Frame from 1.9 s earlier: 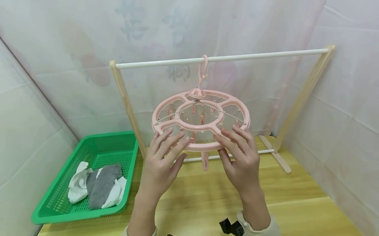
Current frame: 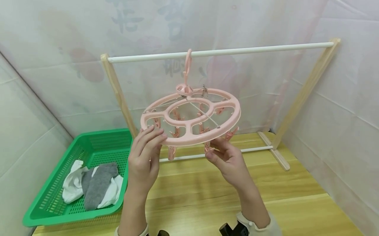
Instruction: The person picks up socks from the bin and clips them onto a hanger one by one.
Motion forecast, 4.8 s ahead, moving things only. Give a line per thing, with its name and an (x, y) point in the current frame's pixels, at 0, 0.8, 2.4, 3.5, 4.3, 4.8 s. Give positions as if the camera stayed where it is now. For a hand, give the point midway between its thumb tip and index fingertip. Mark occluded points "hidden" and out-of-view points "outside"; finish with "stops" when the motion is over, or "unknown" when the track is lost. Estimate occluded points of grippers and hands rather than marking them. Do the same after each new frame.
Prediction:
white sock: (113, 192) (113, 192) (113, 192) (111, 186) (105, 189) (111, 193)
gray sock: (100, 185) (100, 185) hidden (100, 189) (117, 171) (117, 171)
left hand: (169, 140) (149, 149) unknown
right hand: (212, 147) (212, 151) (216, 149) (219, 145) (219, 145) (221, 142)

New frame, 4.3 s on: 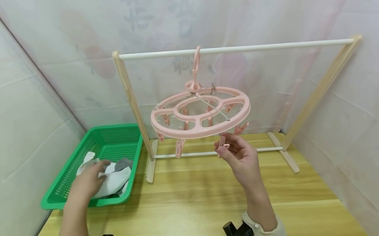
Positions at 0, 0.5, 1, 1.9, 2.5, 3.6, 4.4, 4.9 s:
white sock: (113, 182) (117, 186) (118, 181) (125, 158) (157, 165) (191, 177) (197, 177) (197, 177)
left hand: (113, 171) (131, 170) (128, 170) (122, 151) (152, 156) (198, 163) (207, 163) (208, 162)
right hand: (225, 144) (227, 141) (226, 145) (227, 144) (226, 147) (228, 147) (224, 151) (220, 152)

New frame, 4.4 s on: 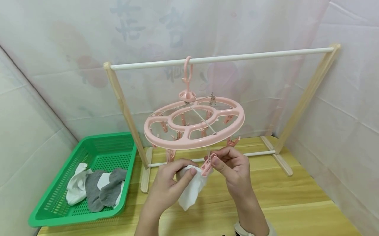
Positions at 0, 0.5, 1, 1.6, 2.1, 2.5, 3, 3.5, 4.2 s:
pink round clip hanger: (194, 120) (193, 120) (193, 120) (191, 118) (191, 119) (191, 117) (191, 117) (191, 118) (182, 118)
left hand: (202, 171) (203, 170) (203, 169) (201, 169) (203, 158) (203, 148) (194, 149) (186, 150) (187, 155)
right hand: (218, 159) (214, 160) (211, 160) (210, 159) (206, 160) (202, 162) (205, 162) (231, 142) (213, 148)

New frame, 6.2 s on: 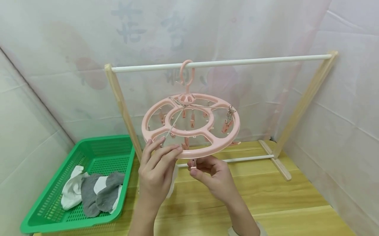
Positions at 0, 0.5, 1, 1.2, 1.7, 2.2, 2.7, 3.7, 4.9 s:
white sock: (72, 191) (72, 191) (72, 191) (72, 191) (72, 191) (72, 191) (84, 178) (81, 189) (102, 181)
left hand: (184, 154) (187, 154) (190, 157) (184, 160) (134, 162) (95, 168) (88, 175) (83, 186) (88, 167)
right hand: (197, 168) (204, 168) (204, 167) (204, 167) (205, 167) (207, 166) stops

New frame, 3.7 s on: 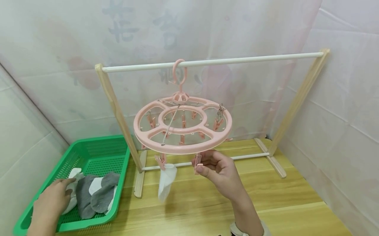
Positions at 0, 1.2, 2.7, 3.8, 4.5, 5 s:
white sock: (72, 191) (87, 181) (120, 182) (162, 184) (174, 188) (176, 186)
left hand: (78, 188) (82, 168) (116, 165) (159, 166) (176, 167) (182, 167)

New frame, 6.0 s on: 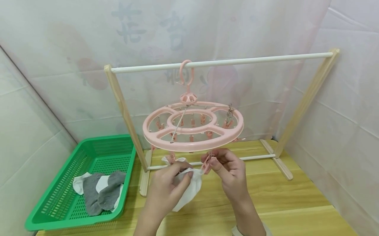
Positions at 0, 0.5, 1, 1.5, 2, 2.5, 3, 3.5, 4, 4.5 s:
white sock: (189, 188) (194, 190) (197, 188) (198, 186) (194, 188) stops
left hand: (197, 173) (203, 174) (203, 172) (202, 169) (206, 155) (203, 155) (194, 154) (190, 156) (190, 157) (203, 162)
right hand: (215, 158) (213, 160) (212, 159) (206, 161) (203, 162) (201, 162) (227, 152) (228, 143) (224, 149) (221, 154)

